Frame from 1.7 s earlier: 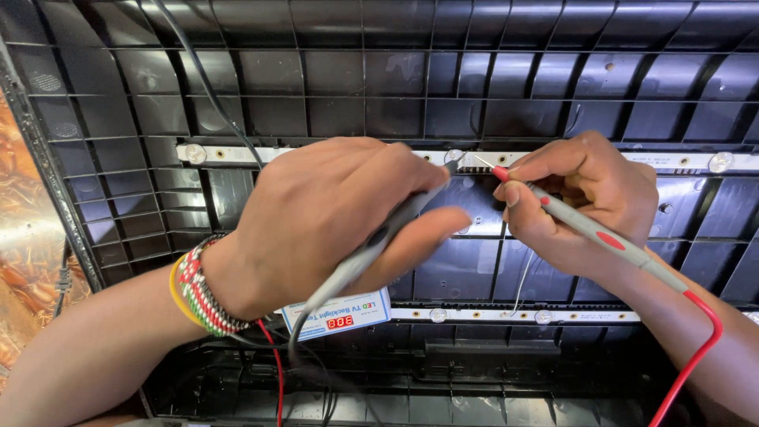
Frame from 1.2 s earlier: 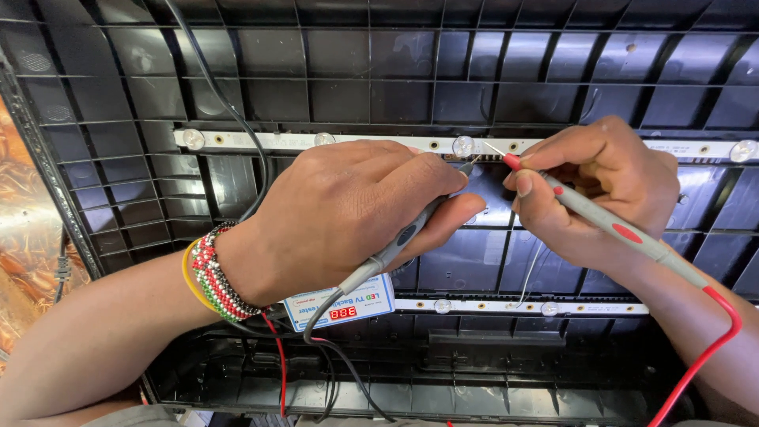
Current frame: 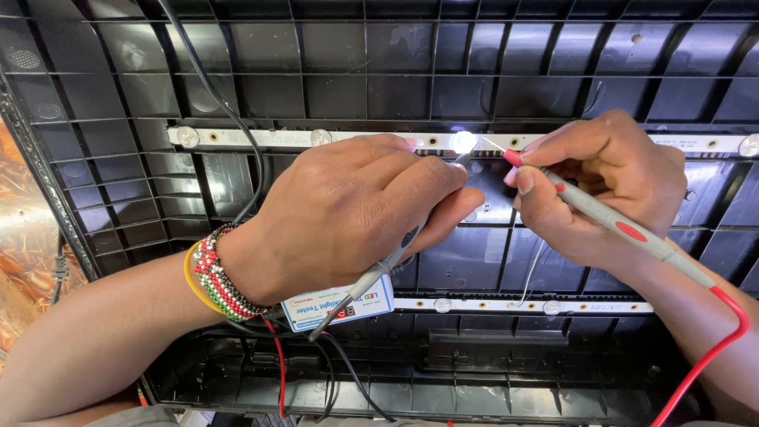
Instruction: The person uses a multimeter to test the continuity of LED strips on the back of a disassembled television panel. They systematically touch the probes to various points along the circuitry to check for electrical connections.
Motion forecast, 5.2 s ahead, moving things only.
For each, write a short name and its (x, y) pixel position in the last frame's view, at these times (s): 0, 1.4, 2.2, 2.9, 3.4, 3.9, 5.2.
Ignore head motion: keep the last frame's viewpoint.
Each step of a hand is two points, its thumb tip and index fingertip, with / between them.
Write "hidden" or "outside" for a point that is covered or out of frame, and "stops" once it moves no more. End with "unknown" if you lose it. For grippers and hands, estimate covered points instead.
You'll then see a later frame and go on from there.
grey test probe with red tip and red lead: (608, 219) (736, 267) (723, 244) (731, 237) (722, 239) (707, 239) (708, 241)
grey test probe with black tip and black lead: (403, 240) (461, 157) (485, 126) (488, 122) (482, 123) (472, 118) (472, 119)
left hand: (475, 196)/(426, 202) (539, 185)/(522, 152) (535, 156)/(518, 146) (527, 147)/(520, 132) (528, 150)/(524, 136) (525, 149)/(518, 135) (533, 153)/(520, 143)
right hand: (520, 163)/(535, 153) (664, 213)/(690, 198) (670, 193)/(697, 194) (678, 191)/(701, 182) (667, 197)/(697, 182) (659, 198)/(681, 190) (661, 199)/(678, 189)

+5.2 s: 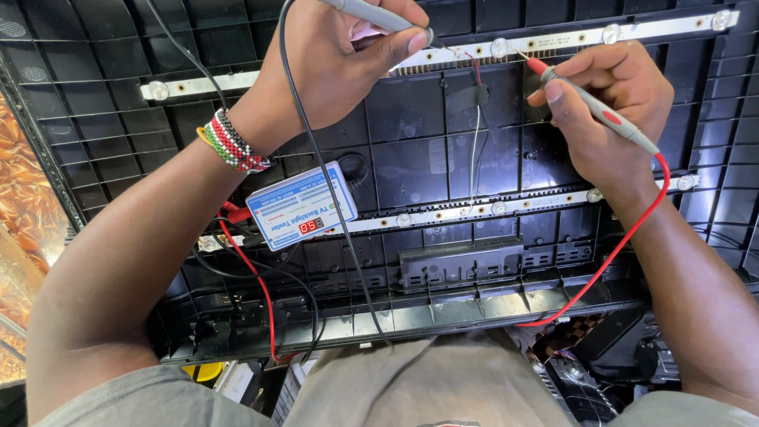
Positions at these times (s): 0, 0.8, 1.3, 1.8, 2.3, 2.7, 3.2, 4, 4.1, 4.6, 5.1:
grey test probe with red tip and red lead: (593, 106) (594, 106) (594, 106) (593, 107) (645, 102) (662, 341) (531, 256) (355, 195) (360, 177) (374, 87) (368, 63)
grey test probe with black tip and black lead: (377, 15) (378, 20) (377, 19) (376, 19) (379, 40) (535, 239) (560, 222) outside outside (627, 98) (601, 108)
left hand: (427, 33)/(419, 33) (426, 40)/(419, 36) (426, 39)/(418, 35) (426, 40)/(418, 35) (445, 61)/(441, 51) (526, 205)/(507, 207) (500, 267)/(554, 263) (428, 209)/(450, 159) (425, 197)/(456, 119) (427, 94)/(423, 79) (427, 69)/(417, 59)
right hand: (549, 78)/(565, 74) (548, 79)/(565, 74) (549, 80)/(565, 74) (547, 81)/(563, 74) (603, 80)/(613, 58) (529, 334)/(558, 286) (539, 242)/(521, 256) (699, 223)/outside (719, 164)/outside (589, 80)/(588, 53) (555, 78)/(563, 75)

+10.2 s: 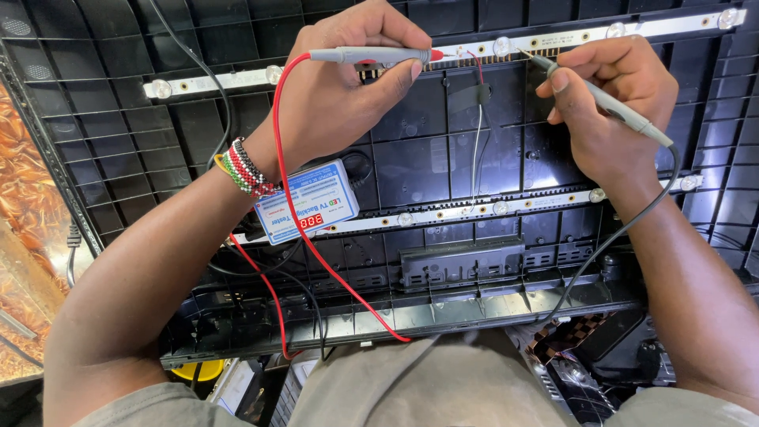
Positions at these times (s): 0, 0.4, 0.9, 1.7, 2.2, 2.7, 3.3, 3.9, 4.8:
grey test probe with black tip and black lead: (602, 98) (602, 99) (602, 100) (610, 101) (600, 108) (602, 119) stops
left hand: (419, 65)/(421, 55) (418, 64)/(423, 53) (418, 64)/(423, 53) (417, 61)/(426, 47) (424, 42)/(426, 32) (424, 41)/(427, 22) (425, 39)/(429, 18) (425, 35)/(430, 20) (421, 42)/(429, 27)
right hand: (557, 71)/(568, 64) (555, 72)/(567, 64) (556, 71)/(568, 63) (560, 64)/(576, 61) (553, 83)/(576, 68) (554, 95)/(570, 85) stops

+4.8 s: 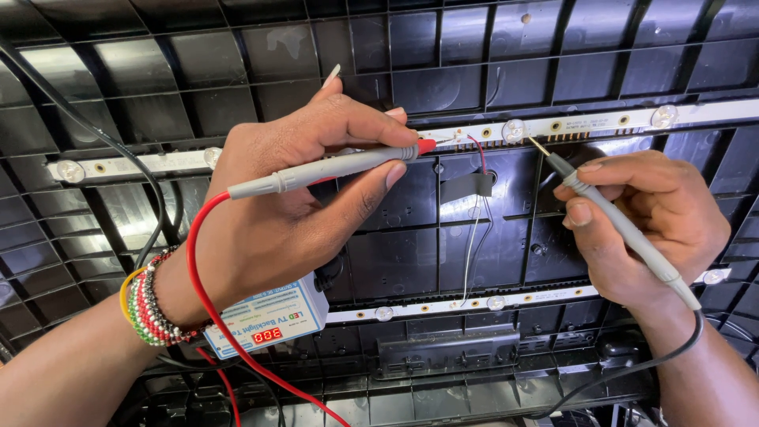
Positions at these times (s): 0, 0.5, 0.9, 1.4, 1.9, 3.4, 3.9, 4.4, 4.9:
grey test probe with red tip and red lead: (330, 167) (330, 168) (328, 170) (470, 161) (487, 93) (489, 77) (484, 76) (503, 97) (662, 356)
grey test probe with black tip and black lead: (624, 228) (625, 226) (652, 223) outside outside outside outside outside outside
left hand: (398, 168)/(411, 147) (398, 168)/(411, 146) (399, 178)/(410, 163) (541, 197)/(534, 164) (534, 139)/(523, 132) (545, 133)/(501, 144) (539, 130)/(500, 139) (560, 141)/(518, 157) (616, 365)/(605, 349)
right hand: (572, 196)/(589, 175) (579, 191)/(592, 170) (604, 193)/(620, 162) outside outside/(746, 140) outside/(740, 148) outside/(736, 149) outside unknown

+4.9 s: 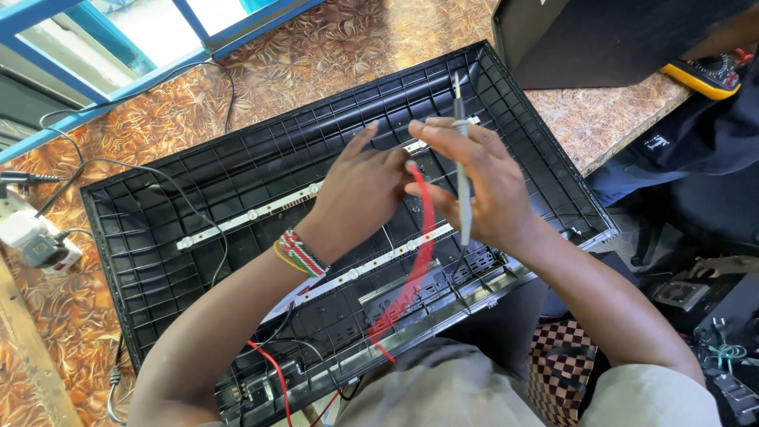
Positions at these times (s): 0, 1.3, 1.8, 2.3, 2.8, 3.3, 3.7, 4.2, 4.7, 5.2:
grey test probe with red tip and red lead: (410, 167) (424, 213) (468, 171) (519, 114) (487, 132) (482, 137) stops
grey test probe with black tip and black lead: (461, 168) (400, 189) (345, 201) (338, 148) stops
left hand: (401, 177)/(402, 180) (403, 201)/(418, 194) (380, 175)/(389, 162) (377, 151)/(371, 154) (363, 148)/(353, 154) (363, 152)/(354, 154) stops
right hand: (407, 193)/(426, 133) (431, 210)/(419, 216) (447, 212)/(454, 192) (527, 105)/(534, 108) (467, 124)/(463, 135) (464, 130)/(460, 135) stops

